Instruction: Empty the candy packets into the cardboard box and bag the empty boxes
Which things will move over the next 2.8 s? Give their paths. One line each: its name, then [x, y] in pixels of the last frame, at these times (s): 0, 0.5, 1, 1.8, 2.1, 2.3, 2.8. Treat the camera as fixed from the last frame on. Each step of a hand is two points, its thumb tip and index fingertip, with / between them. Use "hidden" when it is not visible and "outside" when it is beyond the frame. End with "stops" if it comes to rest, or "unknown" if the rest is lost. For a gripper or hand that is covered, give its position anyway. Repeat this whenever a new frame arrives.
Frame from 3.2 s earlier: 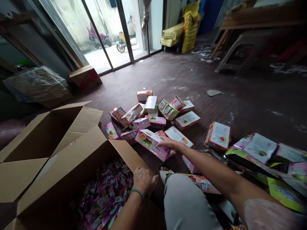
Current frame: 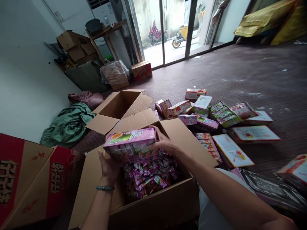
purple passion fruit candy box: [131, 144] [141, 142] [144, 138] [215, 116] [284, 166] outside outside
left hand: [101, 149]/[119, 142] [115, 148]/[125, 144] [114, 141]/[125, 138] [189, 148]/[180, 136] [207, 166]/[196, 166] stops
right hand: [150, 144]/[149, 124] [151, 132]/[153, 119] [158, 134]/[158, 121] [240, 114]/[248, 108] unknown

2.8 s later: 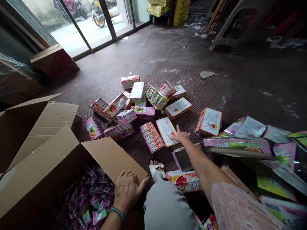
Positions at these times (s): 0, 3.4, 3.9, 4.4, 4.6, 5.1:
pink and yellow grapefruit candy box: [167, 130] hidden outside [47, 220] [47, 208] [43, 213]
right hand: [170, 139]/[178, 126] outside/[28, 210] outside/[11, 201] outside/[8, 201] outside/[13, 191] outside/[29, 177]

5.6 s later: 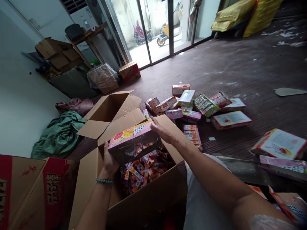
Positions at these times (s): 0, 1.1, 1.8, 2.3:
pink and yellow grapefruit candy box: [135, 141] outside hidden hidden
left hand: [105, 141]/[120, 136] [177, 160]/[178, 154] [172, 161]/[175, 158] [179, 162]/[178, 154]

